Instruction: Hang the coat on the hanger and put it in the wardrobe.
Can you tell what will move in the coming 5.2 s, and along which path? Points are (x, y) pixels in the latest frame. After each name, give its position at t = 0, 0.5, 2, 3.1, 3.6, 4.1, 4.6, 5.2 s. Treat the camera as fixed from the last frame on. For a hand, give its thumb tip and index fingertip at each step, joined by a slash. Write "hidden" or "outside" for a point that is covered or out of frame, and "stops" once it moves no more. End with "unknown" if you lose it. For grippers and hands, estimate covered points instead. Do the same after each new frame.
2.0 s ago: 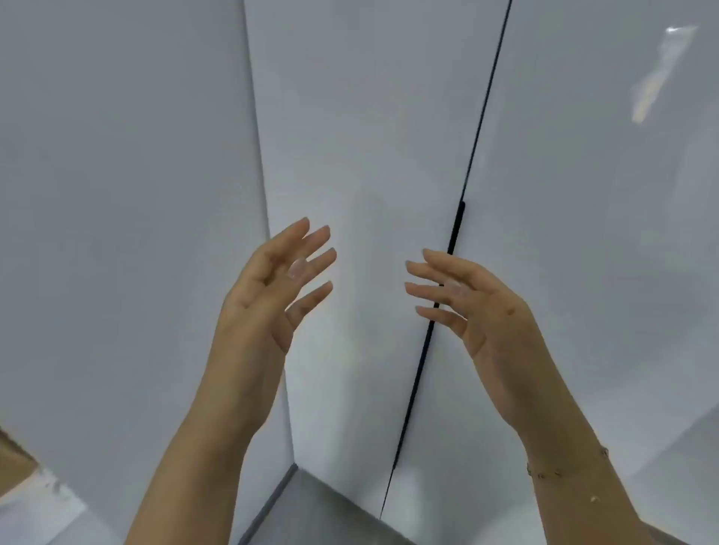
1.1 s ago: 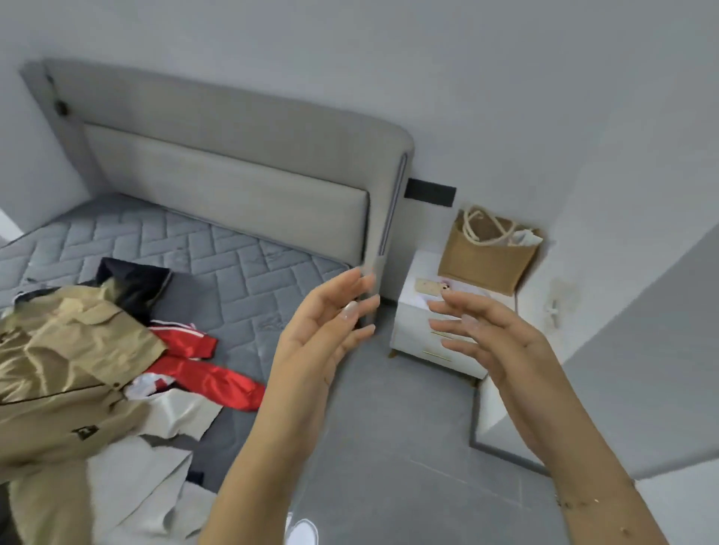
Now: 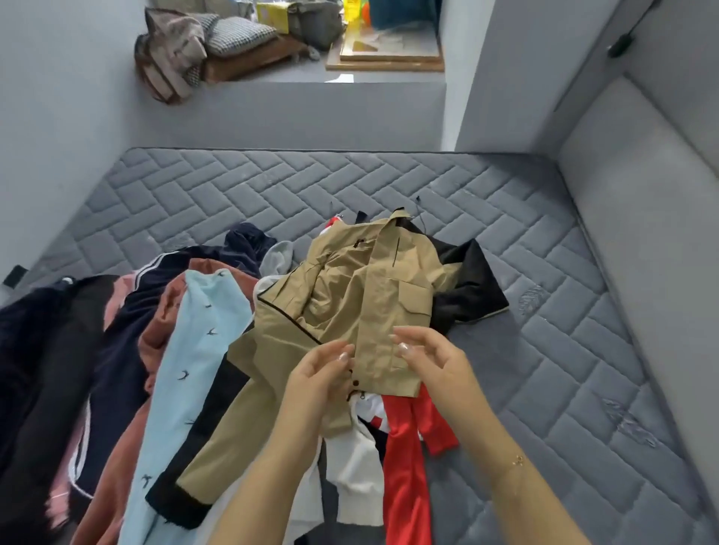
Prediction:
khaki and black jacket: (343, 309) (340, 304) (304, 492) hidden hidden hidden hidden hidden
left hand: (348, 358)/(351, 342) (271, 287)/(244, 292) (126, 474)/(132, 473) unknown
right hand: (398, 347)/(390, 331) (325, 288)/(319, 279) (387, 479)/(364, 466) unknown

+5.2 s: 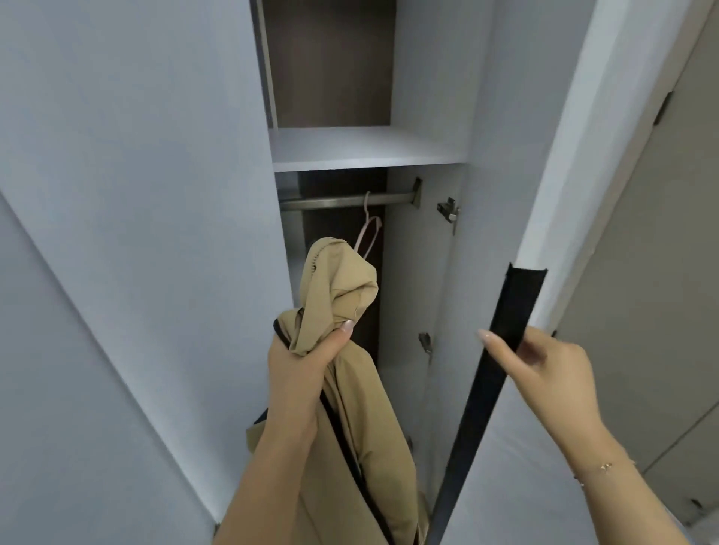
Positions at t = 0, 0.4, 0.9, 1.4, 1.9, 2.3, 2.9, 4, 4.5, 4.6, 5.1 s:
khaki and black jacket: (346, 421) (489, 471) (364, 449) (212, 395) (205, 403) (170, 528) outside (176, 453) (313, 297) (318, 283) (302, 294)
white wardrobe door with black handle: (500, 258) (568, 280) (436, 257) stops
plain white wardrobe door: (163, 236) (163, 236) (163, 236) (163, 236) (191, 242) (158, 287) (35, 341) (102, 344) stops
left hand: (351, 323)/(318, 308) (496, 361)/(446, 335) (344, 355)/(313, 344) (202, 345)/(161, 337) (169, 375)/(122, 387) (100, 486)/(40, 517) outside (156, 379)/(125, 377) (288, 263)/(269, 252) (293, 254)/(278, 241) (272, 252)/(273, 244)
right hand: (482, 334)/(500, 365) (626, 337)/(628, 352) (417, 329)/(405, 326) (283, 230)/(293, 219) (278, 230)/(271, 230) (219, 304)/(220, 303) outside (255, 325)/(237, 315) (354, 248)/(362, 247) (350, 241)/(358, 242) (367, 225)/(365, 227)

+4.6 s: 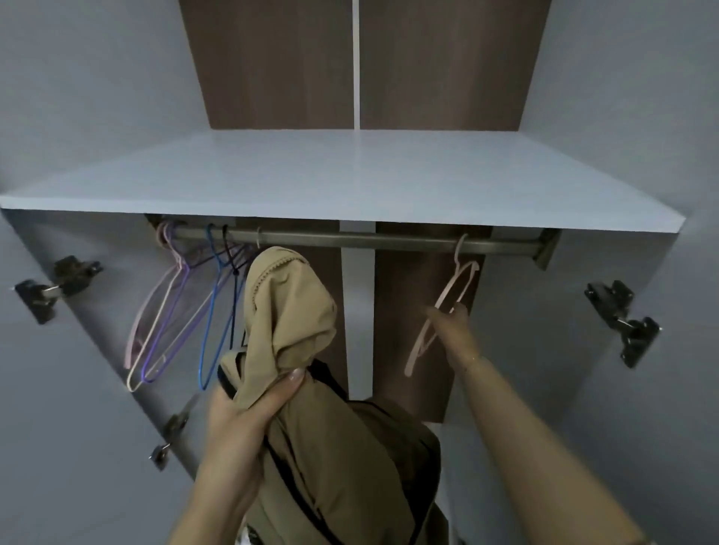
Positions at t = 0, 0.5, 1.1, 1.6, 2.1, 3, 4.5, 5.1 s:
khaki and black jacket: (328, 438) (316, 415) (189, 508) (156, 529) (194, 494) (185, 543) (184, 524) (244, 542)
pale pink plastic hanger: (445, 306) (461, 316) (383, 426) (353, 496) (335, 458) (310, 429) (254, 312) (200, 434)
left hand: (297, 373)/(283, 340) (290, 331)/(292, 321) (219, 411)/(242, 400) (172, 384)/(200, 366) (217, 340)/(230, 315) (154, 427)/(180, 375) (184, 309)/(167, 344) (148, 442)/(122, 451)
right hand: (422, 307)/(435, 306) (452, 293)/(447, 297) (382, 423)/(413, 491) (347, 524)/outside (335, 466)/(371, 536) (327, 418)/(341, 478) (261, 513)/(261, 499) (308, 359)/(354, 372)

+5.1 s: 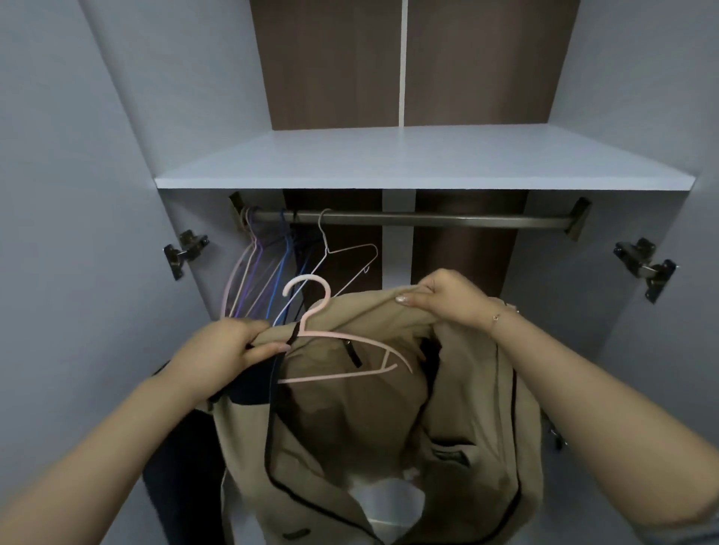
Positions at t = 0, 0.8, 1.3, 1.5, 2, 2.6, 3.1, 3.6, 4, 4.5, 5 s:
khaki and black jacket: (359, 421) (338, 392) (314, 332) (316, 309) (388, 159) (419, 181) (413, 191) (392, 212) (361, 234) (389, 242) (400, 248)
pale pink plastic hanger: (320, 348) (351, 268) (350, 183) (343, 144) outside (414, 110) (416, 115) (424, 116) stops
left hand: (289, 348)/(271, 354) (317, 252)/(289, 266) (248, 193)/(290, 181) (255, 156)/(260, 119) outside (395, 117)/(383, 122) (396, 115)/(381, 117) (377, 149)/(376, 136) (347, 246)/(350, 236) (344, 369)/(349, 359) (390, 387)/(403, 392)
right hand: (393, 299)/(429, 310) (429, 279)/(445, 297) (430, 177)/(447, 220) (422, 121)/(443, 176) outside/(500, 4) (467, 116)/(473, 130) (412, 134)/(412, 128) (415, 134)/(423, 140) (384, 237)/(380, 227) (392, 338)/(417, 334) (471, 376)/(457, 373)

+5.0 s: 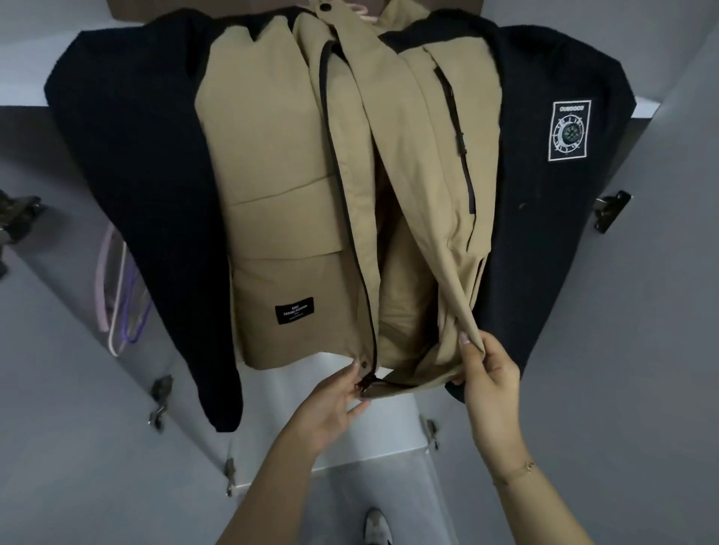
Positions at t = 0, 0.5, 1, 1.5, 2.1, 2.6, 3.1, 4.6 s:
khaki and black jacket: (359, 197) (364, 217) (373, 250) (381, 255) (391, 260) (391, 250) (399, 255) (401, 266)
left hand: (364, 362)/(377, 363) (369, 401)/(357, 406) (404, 465)/(394, 461) (419, 492)/(415, 495) (472, 513)/(456, 512) (449, 455)/(455, 480) (464, 471)/(468, 482) (456, 336)/(450, 342)
right hand: (463, 336)/(449, 337) (433, 403)/(468, 387) (462, 484)/(437, 487) (469, 489)/(455, 496) (489, 502)/outside (477, 493)/(453, 479) (462, 493)/outside (493, 502)/(481, 498)

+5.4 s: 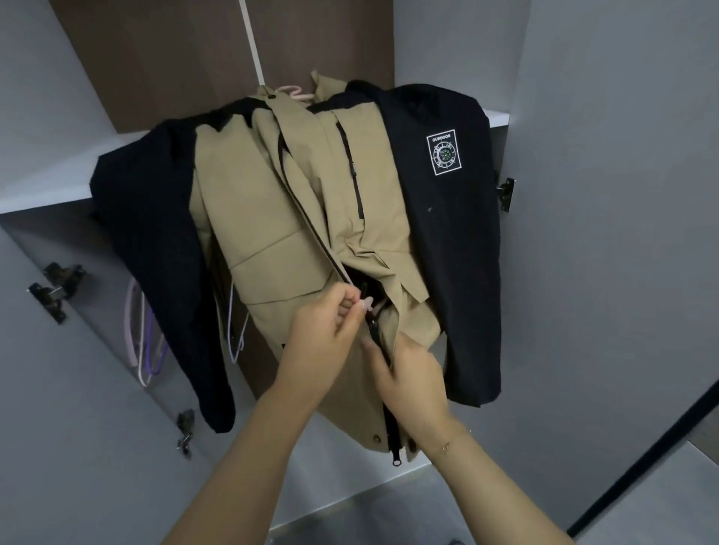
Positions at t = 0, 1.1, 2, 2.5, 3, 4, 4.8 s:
khaki and black jacket: (320, 247) (304, 241) (295, 245) (310, 253) (308, 252) (309, 223) (303, 227)
left hand: (365, 302)/(359, 311) (324, 265)/(328, 274) (333, 295)/(333, 303) (329, 284)/(329, 295) (355, 277)/(356, 283) (284, 126)/(288, 133) (294, 157)/(294, 165)
right hand: (364, 336)/(378, 354) (385, 313)/(381, 345) (331, 229)/(368, 225) (398, 225)/(376, 233) (357, 325)/(372, 346) (315, 234)/(340, 259) (299, 86)/(321, 124)

